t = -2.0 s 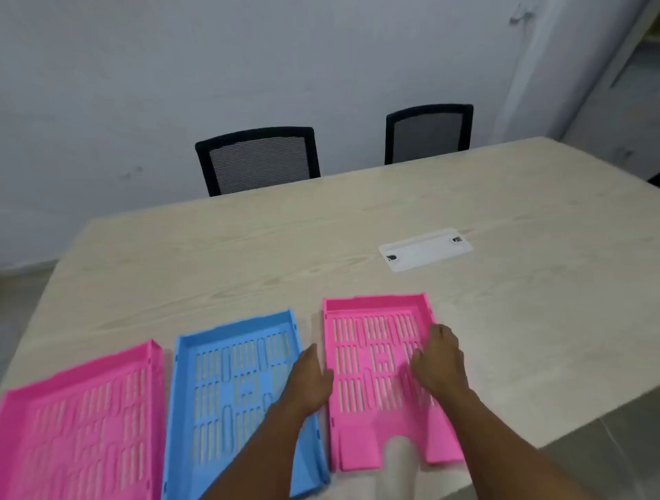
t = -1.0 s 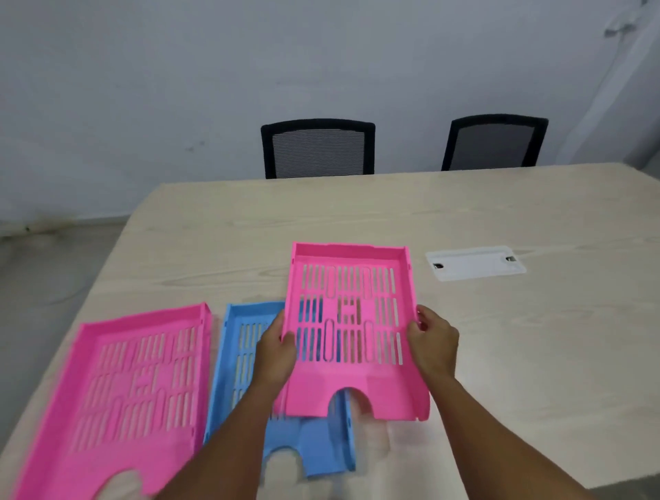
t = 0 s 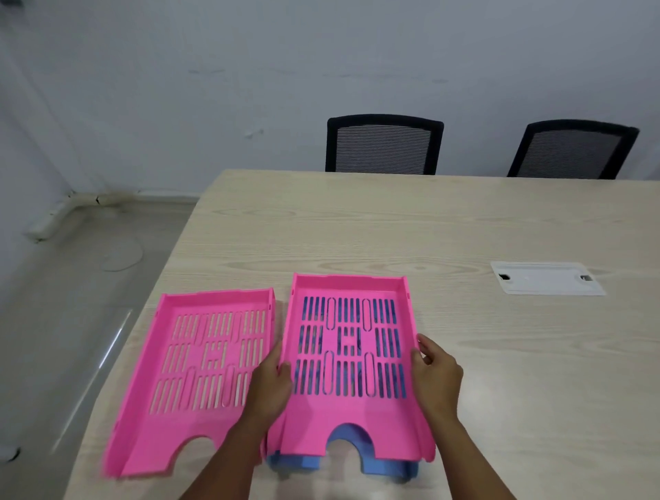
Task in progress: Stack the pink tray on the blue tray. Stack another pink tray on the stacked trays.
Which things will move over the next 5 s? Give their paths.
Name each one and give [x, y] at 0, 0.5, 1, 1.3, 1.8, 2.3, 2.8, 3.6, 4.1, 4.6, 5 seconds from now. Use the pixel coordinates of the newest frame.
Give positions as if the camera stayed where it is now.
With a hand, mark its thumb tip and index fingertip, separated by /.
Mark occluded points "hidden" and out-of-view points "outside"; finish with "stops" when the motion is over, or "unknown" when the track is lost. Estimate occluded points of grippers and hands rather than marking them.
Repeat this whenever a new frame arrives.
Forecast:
pink plastic document tray: [349, 349] [351, 352] [347, 350] [347, 349] [346, 348] [364, 337] [372, 324] [375, 334] stops
blue plastic document tray: [345, 379] [345, 379] [345, 379] [345, 379] [347, 373] [365, 361] [375, 351] stops
pink plastic document tray: [211, 364] [211, 364] [211, 364] [211, 364] [211, 364] [211, 364] [211, 364] [210, 364] [216, 364] [252, 305] [354, 301]
left hand: [285, 363]/[282, 333] [289, 367]/[284, 341] [286, 366]/[285, 349] [284, 363]/[279, 342] [285, 359]/[283, 340] [311, 349]/[313, 333] [310, 334]/[301, 315] [151, 396]/[138, 377] [143, 407]/[143, 392] [178, 345]/[173, 318] [289, 322]/[294, 293]
right hand: [419, 351]/[419, 333] [421, 352]/[421, 335] [413, 369]/[418, 335] [411, 371]/[418, 337] [412, 371]/[417, 338] [431, 356]/[424, 343] [430, 322]/[430, 304] [255, 371]/[262, 354] [268, 377]/[262, 360] [312, 320]/[306, 298] [427, 329]/[415, 306]

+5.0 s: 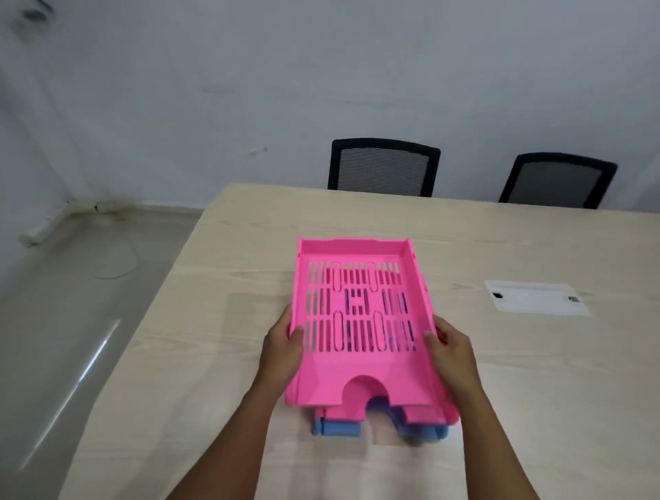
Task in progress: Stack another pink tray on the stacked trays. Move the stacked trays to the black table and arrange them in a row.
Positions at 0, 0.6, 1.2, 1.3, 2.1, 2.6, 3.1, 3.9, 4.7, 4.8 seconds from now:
pink plastic document tray: [363, 353] [363, 353] [363, 353] [363, 353] [381, 346] [364, 357] [246, 387] outside outside outside
blue plastic document tray: [371, 366] [371, 366] [371, 366] [371, 366] [376, 362] [361, 376] [253, 402] outside outside outside
pink plastic document tray: [357, 311] [380, 320] [383, 320] [383, 320] [381, 324] [363, 336] [236, 365] outside outside outside
left hand: [297, 328]/[302, 300] [327, 329]/[334, 309] [331, 329]/[336, 309] [331, 330]/[337, 310] [338, 326]/[335, 330] [320, 354]/[322, 358] [173, 422]/[192, 417] outside outside outside
right hand: [428, 338]/[417, 316] [448, 343]/[438, 327] [453, 342]/[442, 325] [453, 342]/[442, 326] [446, 332]/[421, 343] [429, 338]/[403, 352] [308, 346]/[287, 367] outside outside outside

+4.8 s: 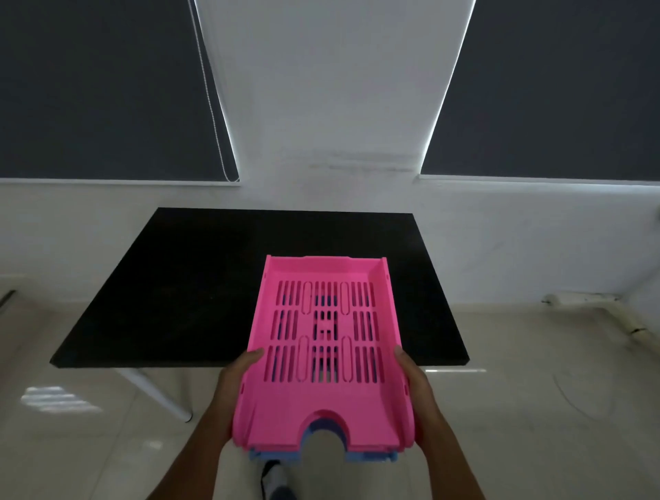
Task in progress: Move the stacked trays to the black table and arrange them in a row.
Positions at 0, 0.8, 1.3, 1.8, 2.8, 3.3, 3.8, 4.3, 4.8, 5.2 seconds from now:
pink plastic document tray: [326, 355] [291, 268] [289, 259] [289, 259] [289, 259] [289, 259] [289, 259] [289, 259] [283, 259] [276, 250]
blue plastic document tray: [326, 373] [294, 290] [286, 283] stops
pink plastic document tray: [326, 336] [292, 259] [293, 245] [348, 233] [389, 274] [381, 272] [376, 272] stops
left hand: [267, 357]/[281, 358] [251, 254]/[259, 263] [251, 236]/[253, 221] [310, 221]/[310, 202] [375, 257]/[356, 245] [367, 257]/[344, 248] [358, 257]/[338, 248] [337, 238]/[338, 231] [246, 246]/[234, 232] [227, 246]/[238, 243]
right hand: [392, 351]/[371, 357] [333, 252]/[323, 261] [333, 231]/[325, 230] [392, 234]/[385, 226] [437, 267]/[426, 265] [427, 266]/[416, 259] [423, 265]/[415, 266] [387, 242]/[382, 245] [326, 253]/[326, 252] [311, 244]/[309, 245]

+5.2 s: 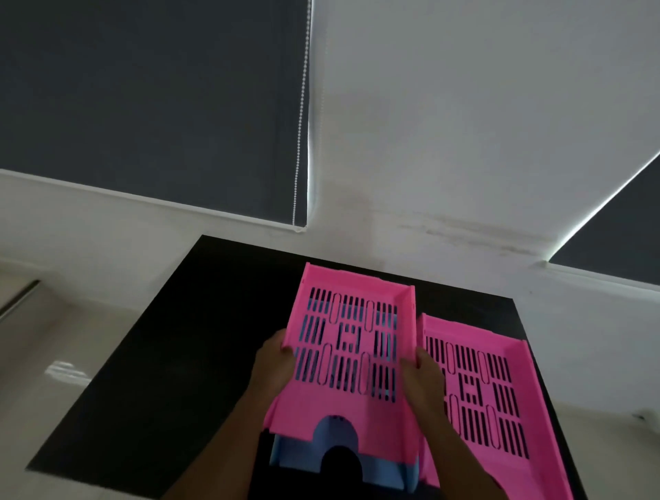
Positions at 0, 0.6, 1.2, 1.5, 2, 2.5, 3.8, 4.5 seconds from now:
pink plastic document tray: [348, 346] [230, 339] [228, 367] [229, 366] [233, 360] [233, 360] [256, 333] [258, 322]
blue plastic document tray: [345, 397] [345, 397] [345, 397] [345, 397] [345, 397] [353, 373] [364, 356] [365, 340]
pink plastic document tray: [472, 397] [472, 397] [472, 397] [472, 397] [472, 397] [472, 397] [473, 378] [469, 359]
left hand: [291, 348]/[305, 344] [147, 357]/[162, 349] [159, 371]/[158, 368] [169, 367]/[166, 354] [295, 384]/[276, 348] [305, 384]/[293, 343] [316, 362]/[308, 324] [323, 347]/[312, 312]
right hand: [404, 360]/[399, 359] [268, 347]/[267, 331] [248, 372]/[266, 347] [273, 368]/[263, 357] [387, 385]/[401, 372] [408, 425]/[431, 400] [419, 399]/[422, 393] [417, 381]/[423, 375]

